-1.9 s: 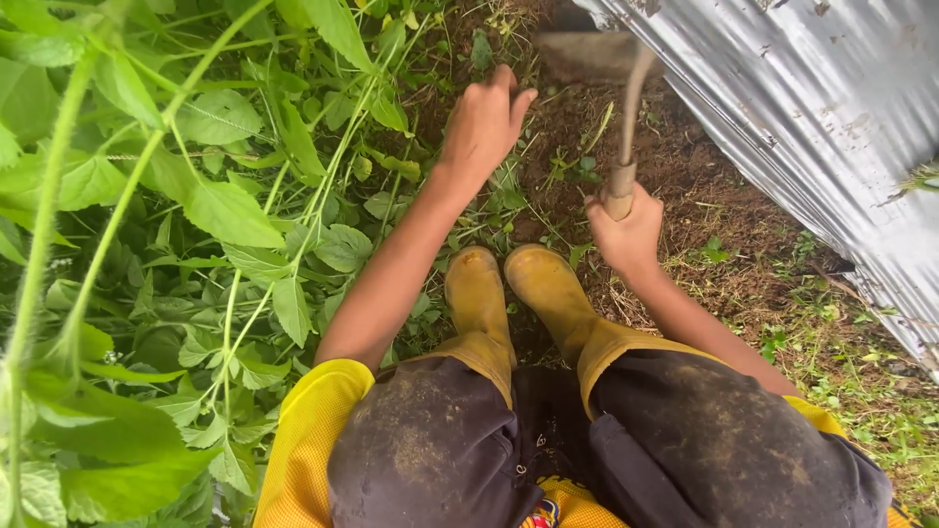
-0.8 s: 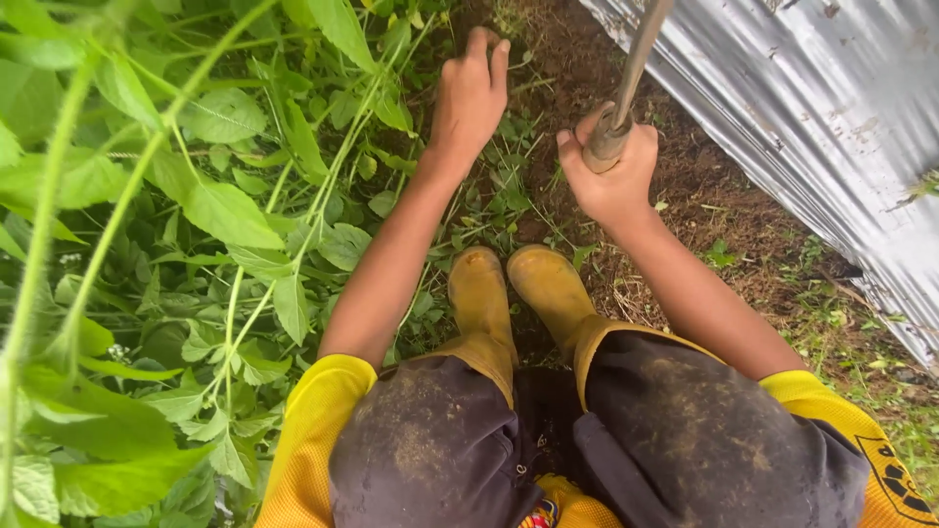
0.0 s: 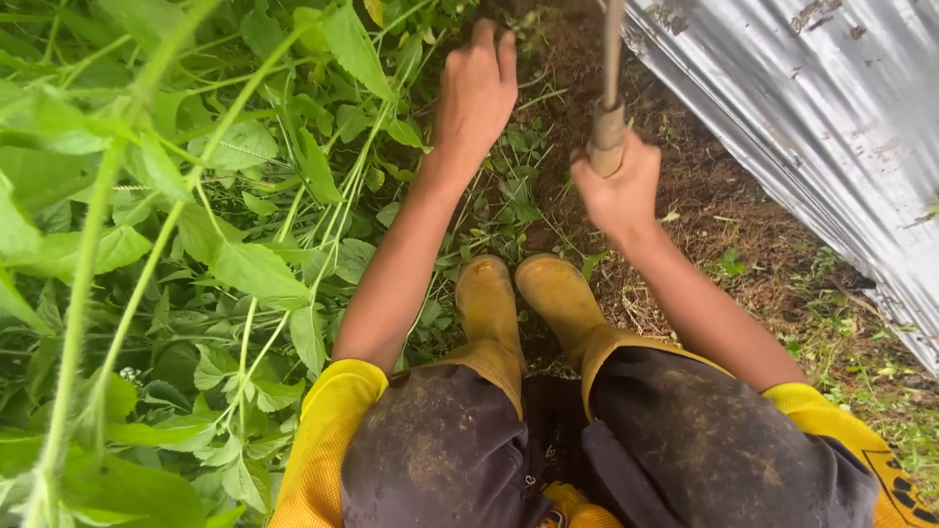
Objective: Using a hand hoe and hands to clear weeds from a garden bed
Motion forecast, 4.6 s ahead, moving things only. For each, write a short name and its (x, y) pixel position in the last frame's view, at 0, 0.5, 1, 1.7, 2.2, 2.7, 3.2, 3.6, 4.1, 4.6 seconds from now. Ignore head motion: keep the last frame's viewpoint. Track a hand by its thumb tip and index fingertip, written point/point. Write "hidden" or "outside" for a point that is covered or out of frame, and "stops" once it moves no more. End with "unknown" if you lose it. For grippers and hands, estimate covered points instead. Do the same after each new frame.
hand hoe with wooden handle: (612, 76) (606, 76) (628, 84) (591, 97) (607, 99) (597, 90) (634, 105) (603, 107) (616, 94) (636, 95)
small uprooted weed sprig: hidden hidden hidden (458, 20) (462, 30) (449, 128) (477, 131) hidden hidden hidden
left hand: (500, 50)/(504, 45) (511, 25)/(522, 67) (489, 34)/(509, 73) (490, 37)/(487, 31) (503, 52)/(492, 45) (500, 116)/(501, 124) (504, 159)/(496, 162) (518, 118)/(494, 95) (523, 84)/(522, 84) (496, 156)/(488, 146)
right hand: (579, 160)/(584, 170) (570, 161)/(585, 173) (583, 161)/(596, 171) (571, 184)/(579, 189) (574, 181)/(591, 193) (570, 178)/(581, 184) (591, 174)/(600, 182) (583, 187)/(595, 195) (584, 164)/(595, 177) (578, 166)/(590, 174)

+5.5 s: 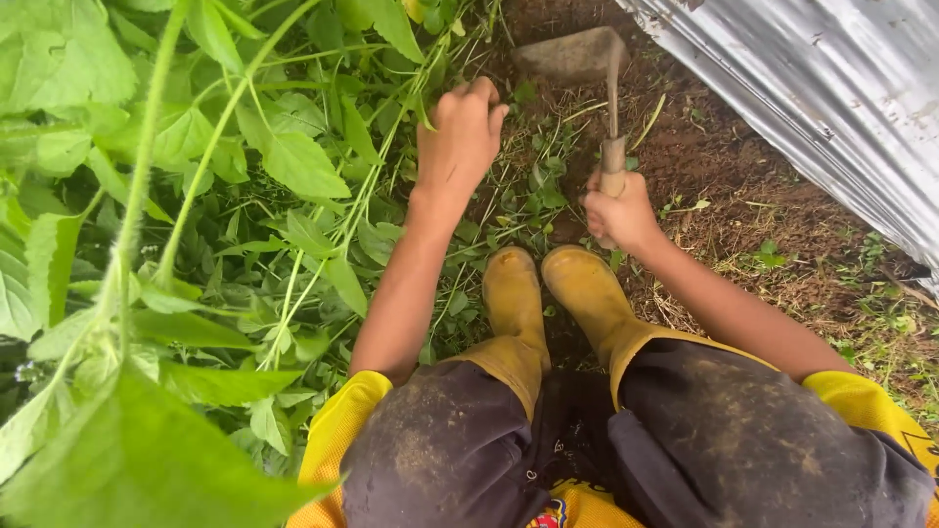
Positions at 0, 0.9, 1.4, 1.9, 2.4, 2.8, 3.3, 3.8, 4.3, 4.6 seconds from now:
hand hoe with wooden handle: (613, 114) (619, 159) (621, 88) (598, 90) (605, 94) (619, 94) (618, 89) (600, 88) (626, 106) (679, 25)
bunch of tall long-stemmed weeds: (359, 191) (359, 191) (359, 191) (359, 191) (359, 191) (359, 191) (359, 191) (359, 191) (359, 191) (342, 124)
left hand: (504, 110)/(494, 106) (520, 221)/(529, 196) (542, 90)/(525, 86) (544, 74)/(544, 85) (536, 81)/(538, 92) (540, 81)/(539, 94) (537, 86)/(542, 101) (542, 121)/(537, 141) (537, 34)/outside (472, 28)/outside
right hand: (585, 202)/(592, 206) (599, 236)/(603, 240) (600, 159)/(611, 172) (591, 158)/(597, 168) (598, 168)/(601, 176) (612, 176)/(618, 182) (603, 168)/(614, 179) (590, 167)/(601, 174) (612, 193)/(622, 198) (611, 119)/(630, 134)

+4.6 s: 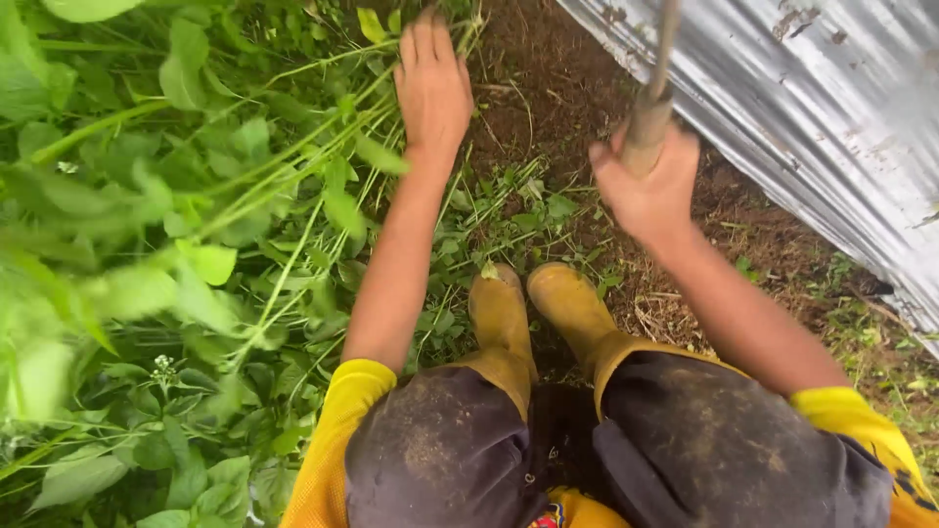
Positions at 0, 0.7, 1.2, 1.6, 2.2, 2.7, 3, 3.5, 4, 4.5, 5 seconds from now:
hand hoe with wooden handle: (660, 70) (609, 57) (621, 40) (536, 99) (491, 143) (452, 126) (448, 122) (470, 166) (450, 177) (440, 145) (477, 107)
bunch of tall long-stemmed weeds: (330, 147) (343, 209) (349, 225) (345, 243) (348, 266) (328, 293) (337, 269) (351, 288) (348, 297) (350, 299) (350, 306)
left hand: (460, 56)/(436, 15) (425, 112)/(418, 63) (453, 128)/(413, 97) (459, 143)/(420, 122) (445, 236)/(438, 244) (420, 201)/(397, 171) (409, 184)/(359, 153) (414, 226)/(384, 213) (416, 234)/(386, 226) (416, 239)/(387, 229) (419, 251)/(389, 241)
right hand: (596, 154)/(614, 170) (501, 101)/(512, 111) (522, 93)/(535, 102) (512, 178)/(521, 182) (501, 227)/(503, 226) (449, 204)/(467, 201) (450, 195)/(459, 190) (467, 235)/(466, 230) (450, 235)/(438, 199) (445, 192)/(437, 177) (449, 182)/(452, 177)

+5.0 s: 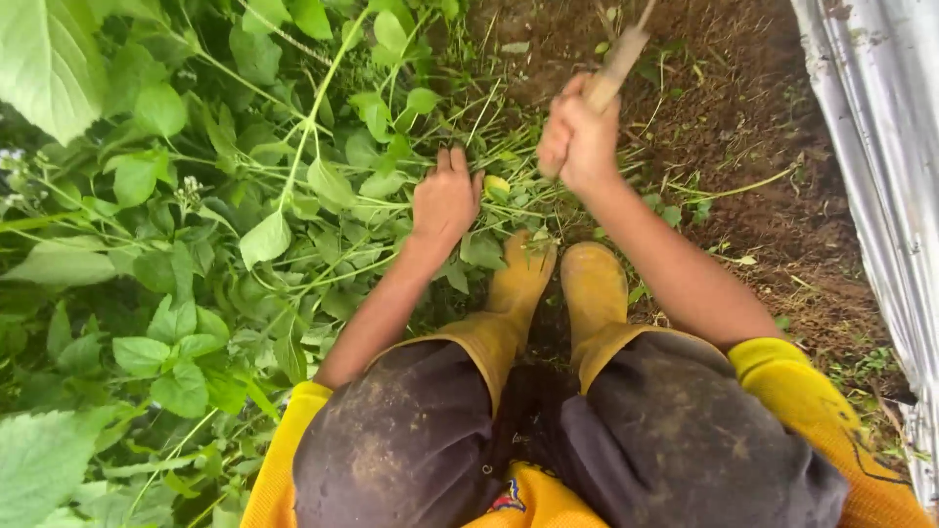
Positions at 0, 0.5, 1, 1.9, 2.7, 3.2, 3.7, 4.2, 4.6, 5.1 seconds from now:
hand hoe with wooden handle: (634, 41) (674, 43) (716, 90) (665, 114) (630, 52) (590, 127) (545, 200) (606, 205) (685, 171) (687, 212)
bunch of tall long-stemmed weeds: (381, 208) (396, 205) (401, 190) (407, 195) (383, 224) (397, 268) (416, 293) (406, 291) (403, 276) (432, 259)
left hand: (486, 179)/(460, 156) (489, 184)/(465, 166) (495, 181)/(469, 165) (496, 165)/(471, 160) (497, 194)/(444, 160) (488, 230)/(471, 224) (513, 272)/(508, 268) (491, 261)/(483, 259) (501, 258)/(482, 236) (632, 267)/(616, 193)
right hand: (560, 116)/(568, 111) (609, 141)/(617, 134) (655, 198)/(665, 193) (630, 200)/(645, 202) (580, 116)/(601, 130) (559, 187)/(575, 193) (561, 268)/(565, 265) (604, 268)/(610, 272) (645, 234)/(650, 246) (649, 274)/(656, 278)

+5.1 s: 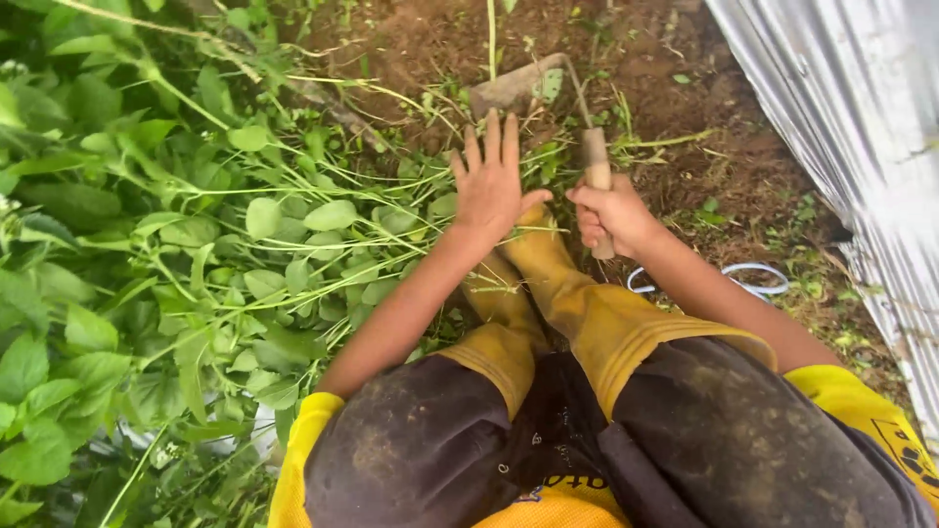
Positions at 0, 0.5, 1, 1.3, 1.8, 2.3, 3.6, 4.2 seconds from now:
hand hoe with wooden handle: (587, 117) (707, 79) (709, 95) (706, 98) (610, 65) (495, 154) (491, 104) (547, 80)
bunch of tall long-stemmed weeds: (330, 235) (330, 235) (330, 235) (330, 235) (288, 295) (291, 297) (195, 327) (195, 327)
left hand: (550, 191)/(511, 116) (622, 175)/(596, 72) (554, 165)/(583, 145) (503, 183)/(507, 151) (436, 259)/(415, 229) (443, 326)/(424, 311) (352, 113)/(346, 117) (360, 102)/(354, 137)
right hand: (569, 193)/(577, 195) (648, 154)/(667, 166) (651, 164)/(672, 180) (644, 167)/(655, 182) (586, 146)/(601, 149) (536, 216)/(535, 216) (497, 199)/(501, 193) (535, 178)/(543, 175)

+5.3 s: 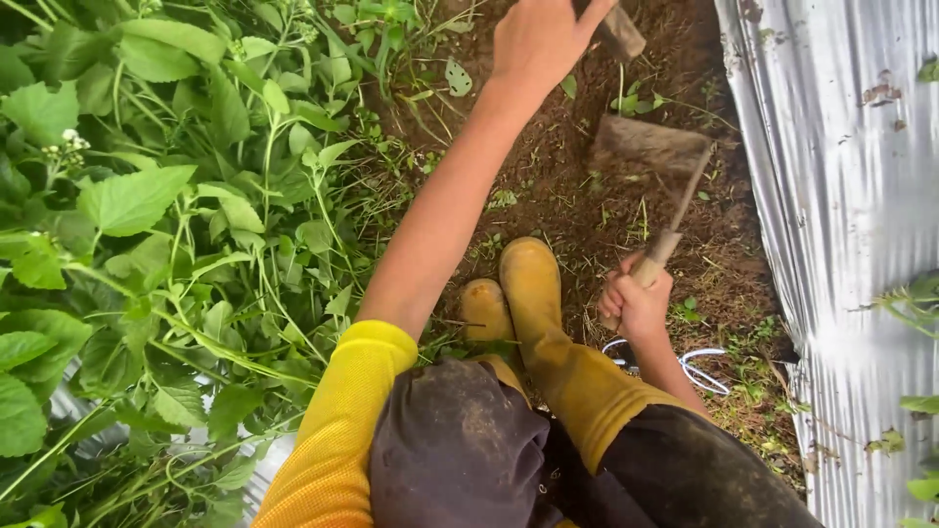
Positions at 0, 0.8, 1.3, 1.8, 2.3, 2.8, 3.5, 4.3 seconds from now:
hand hoe with wooden handle: (678, 217) outside outside (414, 64) (431, 66) (432, 68) outside (443, 68)
clump of leafy weeds: hidden (279, 106) (292, 125) (290, 128) (303, 188) (305, 185) (298, 184) (293, 159)
right hand: (615, 272)/(624, 277) outside (416, 71)/(418, 62) (449, 154)/(449, 141) (455, 152)/(467, 141) (458, 151)/(467, 138) (434, 57)/(457, 54) (473, 148)/(477, 137)

